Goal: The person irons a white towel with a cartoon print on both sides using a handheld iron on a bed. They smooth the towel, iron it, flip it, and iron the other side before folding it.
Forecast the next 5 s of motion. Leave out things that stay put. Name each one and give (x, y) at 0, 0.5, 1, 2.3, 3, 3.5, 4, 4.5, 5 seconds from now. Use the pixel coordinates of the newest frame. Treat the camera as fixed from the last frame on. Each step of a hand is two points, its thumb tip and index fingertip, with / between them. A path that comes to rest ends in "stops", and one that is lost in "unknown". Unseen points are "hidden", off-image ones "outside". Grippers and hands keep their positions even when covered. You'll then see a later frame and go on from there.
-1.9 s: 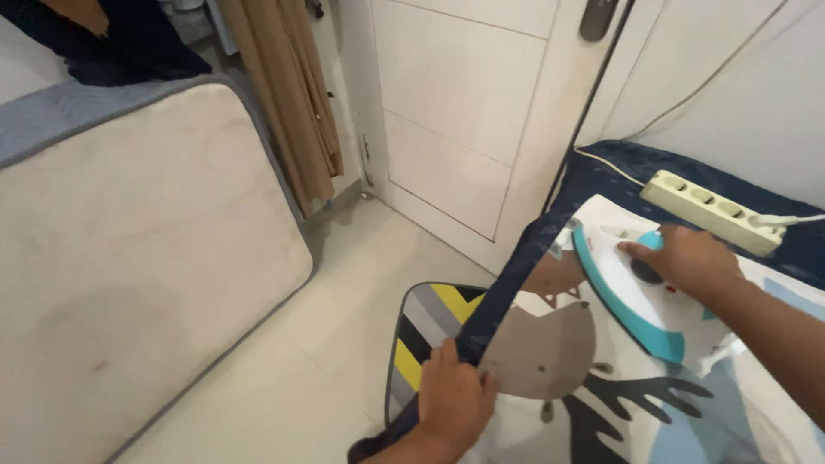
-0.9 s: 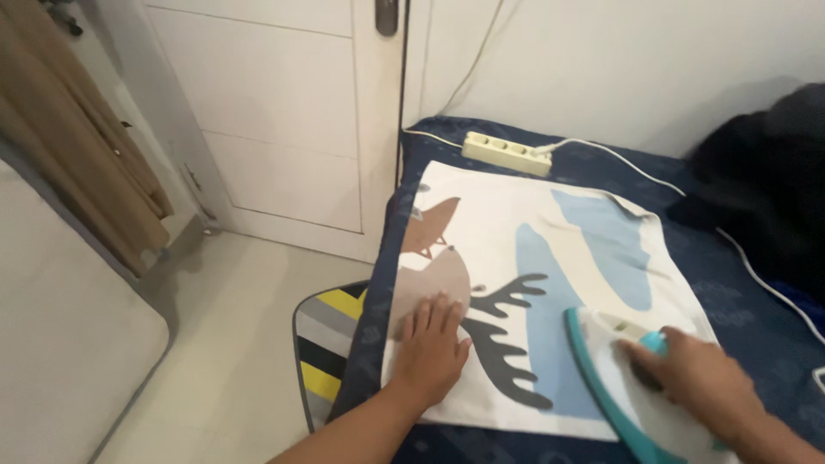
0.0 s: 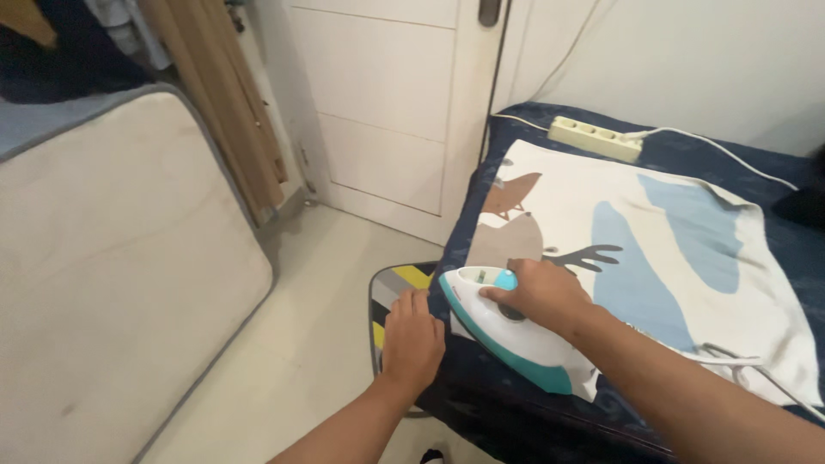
white and teal clothes iron: (518, 325) (528, 339) (668, 354) (788, 371) outside outside outside outside outside
left hand: (435, 318)/(425, 292) (417, 302)/(408, 279) (506, 299)/(489, 264) (595, 289)/(587, 251) (650, 330)/(637, 286) (657, 356)/(640, 309) (650, 403)/(652, 343) (559, 349)/(583, 318) (492, 310)/(499, 304)
right hand: (484, 295)/(511, 274) (493, 307)/(522, 292) (645, 306)/(678, 330) (776, 305)/(818, 325) outside outside outside (787, 406)/(815, 393) (776, 387)/(740, 364)

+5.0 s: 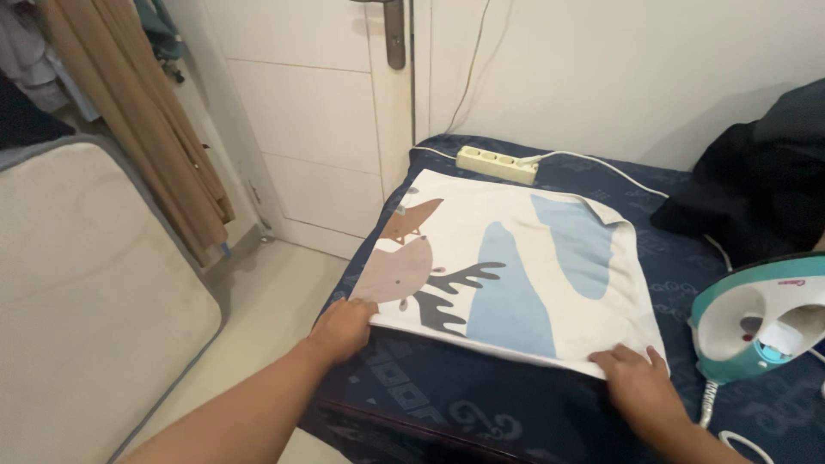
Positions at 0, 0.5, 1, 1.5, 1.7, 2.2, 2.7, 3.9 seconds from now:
white cartoon-print towel: (509, 271) (510, 288) (511, 285) (518, 274) (520, 274) (525, 280) (520, 263) (503, 252)
left hand: (363, 324)/(374, 318) (349, 313)/(356, 313) (369, 241)/(368, 236) (409, 194)/(407, 193) (416, 190)/(413, 189) (432, 191)/(431, 197) (422, 168)/(415, 167) (359, 257)/(369, 248)
right hand: (618, 376)/(594, 357) (637, 395)/(629, 397) (624, 307)/(621, 307) (603, 261)/(601, 263) (613, 249)/(617, 246) (624, 242)/(634, 235) (612, 230)/(632, 221) (637, 310)/(626, 292)

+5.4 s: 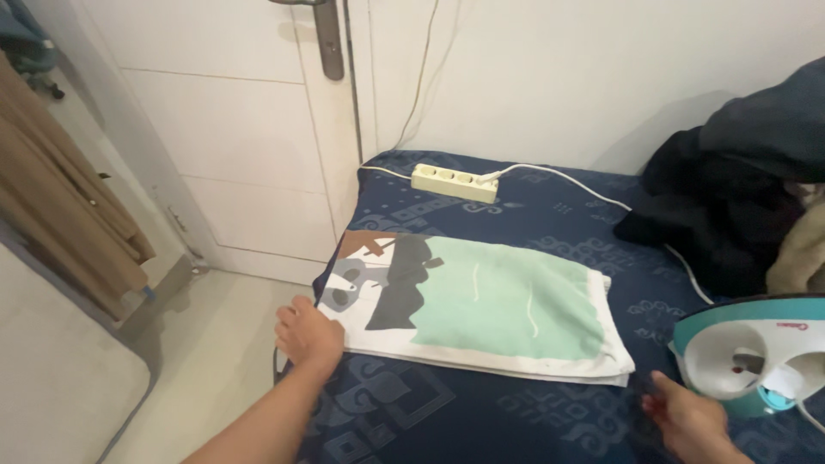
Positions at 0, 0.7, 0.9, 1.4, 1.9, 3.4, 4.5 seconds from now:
white and teal clothes iron: (750, 354) (685, 327) (599, 344) (523, 319) (547, 321) (455, 337) (397, 264)
left hand: (331, 326)/(305, 308) (416, 341)/(400, 301) (420, 342)/(398, 302) (419, 350)/(393, 304) (416, 351)/(390, 310) (314, 344)/(305, 347) (314, 353)/(306, 358)
right hand: (656, 377)/(660, 382) (686, 310)/(690, 326) (598, 291)/(601, 324) (506, 263)/(517, 293) (524, 269)/(543, 300) (426, 318)/(441, 312) (360, 236)/(391, 239)

